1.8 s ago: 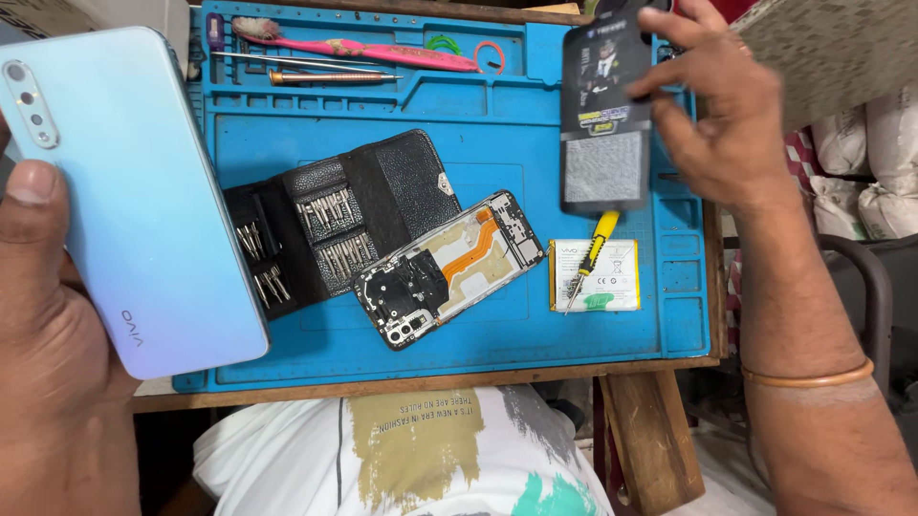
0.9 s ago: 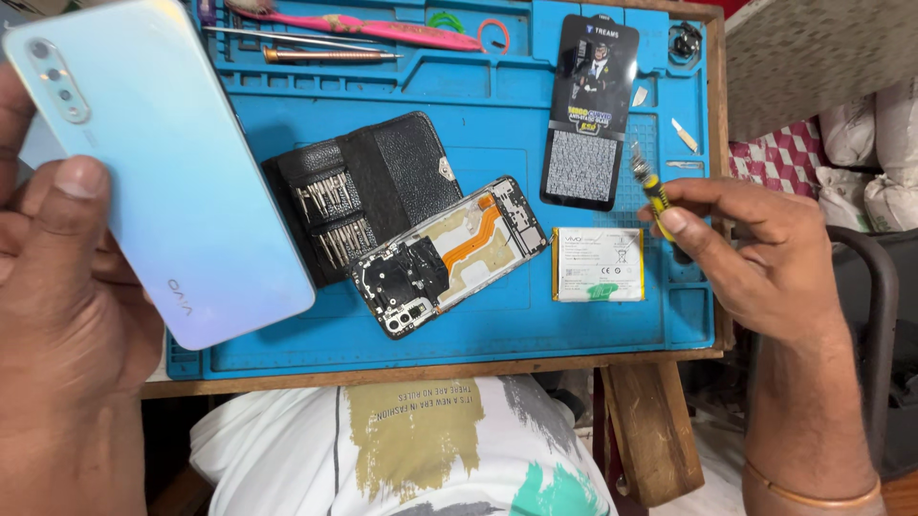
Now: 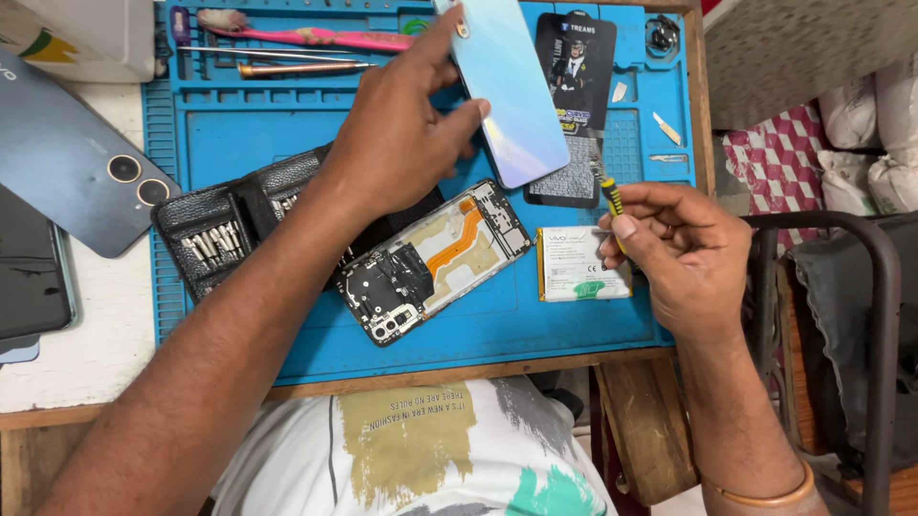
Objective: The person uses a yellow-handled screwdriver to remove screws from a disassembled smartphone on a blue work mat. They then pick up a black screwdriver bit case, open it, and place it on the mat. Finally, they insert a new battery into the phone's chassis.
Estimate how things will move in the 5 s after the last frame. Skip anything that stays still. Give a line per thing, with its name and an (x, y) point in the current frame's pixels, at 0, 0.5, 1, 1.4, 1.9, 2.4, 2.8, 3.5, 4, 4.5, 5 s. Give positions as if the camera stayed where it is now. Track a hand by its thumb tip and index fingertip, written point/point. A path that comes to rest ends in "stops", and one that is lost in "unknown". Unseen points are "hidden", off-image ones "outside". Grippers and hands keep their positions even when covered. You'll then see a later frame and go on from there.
light blue phone back cover: (508, 79) (517, 96) stops
yellow-handled screwdriver: (615, 205) (619, 212) (654, 180) (671, 162) (640, 158) (598, 160) (590, 161) stops
open smartphone chassis: (436, 262) (436, 262) (436, 262) (409, 282) (287, 273) (333, 315) (370, 285) (406, 289) (425, 282) (437, 277) (441, 292)
white phone battery with yellow edges: (584, 264) (584, 264) (584, 264) (584, 264) (584, 264) (584, 264) (584, 264) (597, 284) (506, 266) (478, 258) (478, 258)
left hand: (476, 103)/outside (376, 137)/(372, 110) (414, 353)/(392, 230) (369, 354)/(369, 232) (206, 307)/(179, 190) (276, 265)/(267, 176) (329, 246)/(331, 171) (401, 298)/(395, 203) (386, 261)/(401, 205) (403, 296)/(390, 220) (407, 330)/(366, 242)
right hand: (626, 220)/(622, 193) (629, 223)/(631, 199) (670, 197)/(672, 166) (683, 178)/(683, 154) (642, 172)/(661, 139) (606, 186)/(630, 157) (561, 317)/(579, 214) (565, 308)/(588, 241) (506, 222)/(510, 195) (462, 298)/(469, 246) (484, 304)/(487, 279)

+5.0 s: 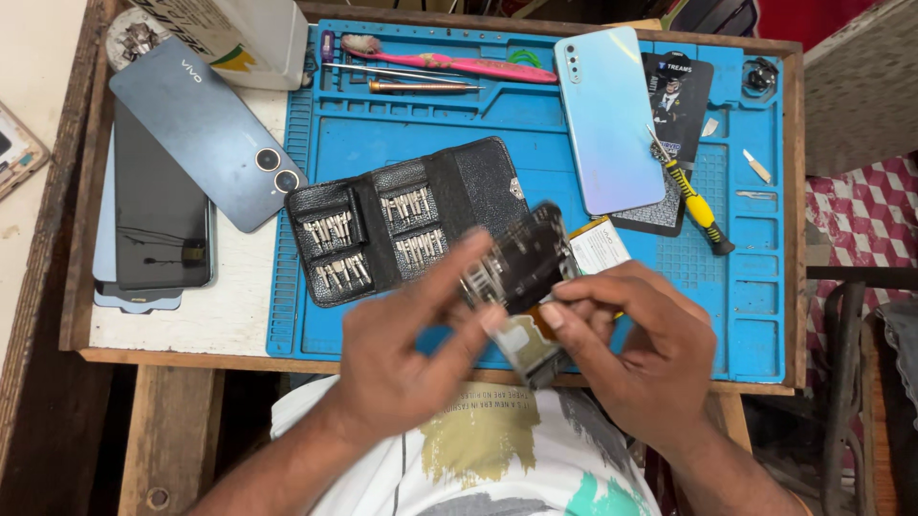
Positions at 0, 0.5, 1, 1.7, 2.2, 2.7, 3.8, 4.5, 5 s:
open smartphone chassis: (528, 294) (504, 326) (504, 332) (506, 329) (493, 316) (489, 321) (490, 293) (467, 281) (479, 278)
white phone battery with yellow edges: (604, 261) (604, 261) (604, 261) (604, 261) (604, 261) (604, 261) (604, 261) (604, 261) (586, 275)
left hand: (492, 326)/(472, 240) (481, 277)/(487, 217) (486, 279)/(498, 225) (493, 278)/(513, 262) (482, 275)/(482, 261) (467, 263)/(459, 245) (438, 240)/(438, 202) (419, 232)/(413, 196) (432, 232)/(423, 194)
right hand: (559, 314)/(566, 291) (533, 330)/(535, 302) (530, 326)/(534, 301) (546, 285)/(557, 282) (563, 260)/(566, 224) (525, 314)/(546, 210) (662, 214)/(662, 171) (595, 305)/(651, 227) (594, 287)/(624, 238)

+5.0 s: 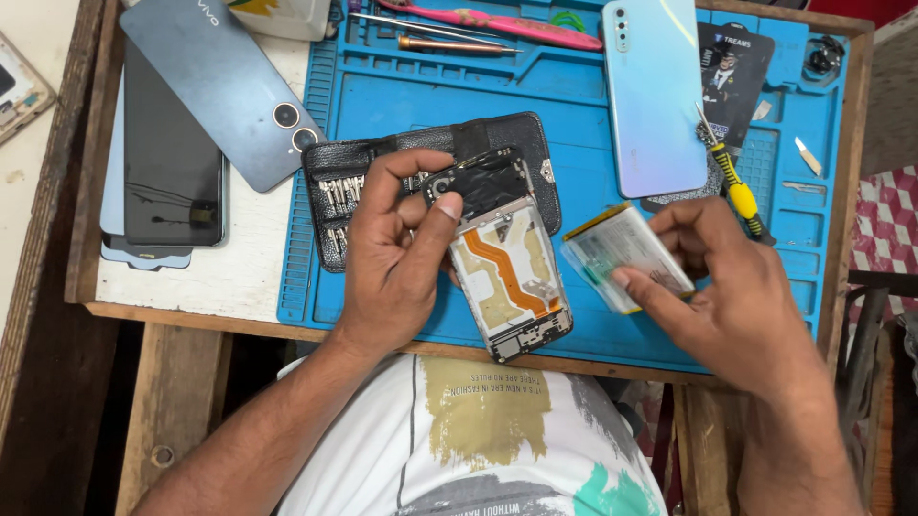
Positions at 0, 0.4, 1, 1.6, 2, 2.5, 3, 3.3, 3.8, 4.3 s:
open smartphone chassis: (501, 255) (507, 256) (511, 254) (514, 259) (519, 263) (513, 253) (514, 257) (509, 248) (504, 230) (514, 236)
white phone battery with yellow edges: (627, 259) (538, 286) (513, 292) (523, 300) (527, 308) (591, 271) (521, 307) (521, 304) (527, 272) (518, 262)
left hand: (454, 203)/(448, 163) (470, 208)/(464, 165) (468, 204)/(471, 162) (472, 216)/(476, 166) (482, 221)/(490, 173) (474, 206)/(476, 157) (476, 209)/(483, 157) (468, 202)/(471, 150) (457, 195)/(454, 137) (478, 213)/(478, 154)
right hand: (619, 273)/(656, 224) (541, 322)/(534, 285) (508, 352)/(516, 289) (540, 364)/(542, 288) (552, 366)/(552, 294) (627, 298)/(715, 223) (510, 403)/(492, 388) (501, 368)/(527, 302) (532, 322)/(563, 237) (517, 312)/(539, 263)

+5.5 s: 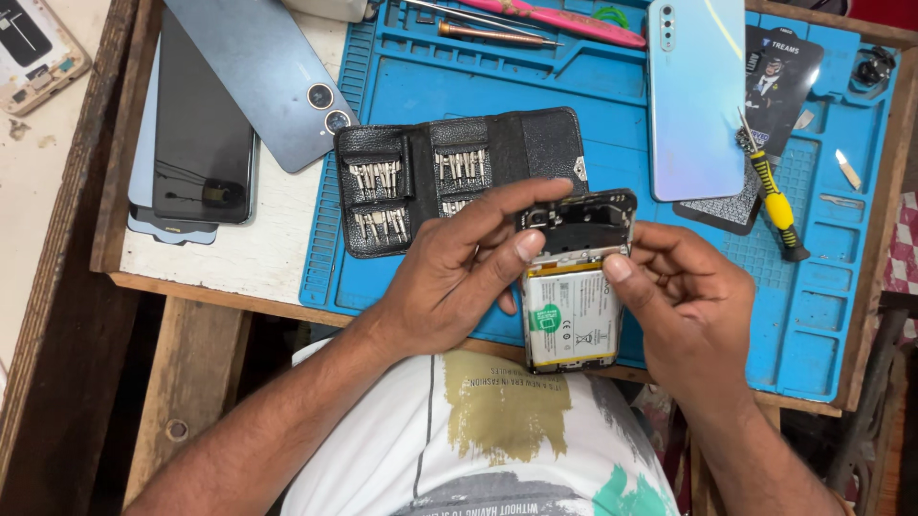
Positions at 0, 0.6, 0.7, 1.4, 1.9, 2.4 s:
open smartphone chassis: (574, 280) (561, 248) (562, 244) (583, 221) (540, 270) (549, 285)
white phone battery with yellow edges: (571, 314) (563, 278) (562, 274) (577, 246) (544, 294) (550, 312)
left hand: (534, 246)/(557, 182) (539, 260)/(520, 131) (543, 260)/(513, 122) (546, 302)/(520, 126) (524, 223)/(530, 163) (544, 269)/(554, 189)
right hand: (617, 267)/(615, 230) (589, 324)/(596, 206) (584, 315)/(600, 200) (593, 296)/(633, 184) (582, 306)/(578, 233) (587, 278)/(571, 259)

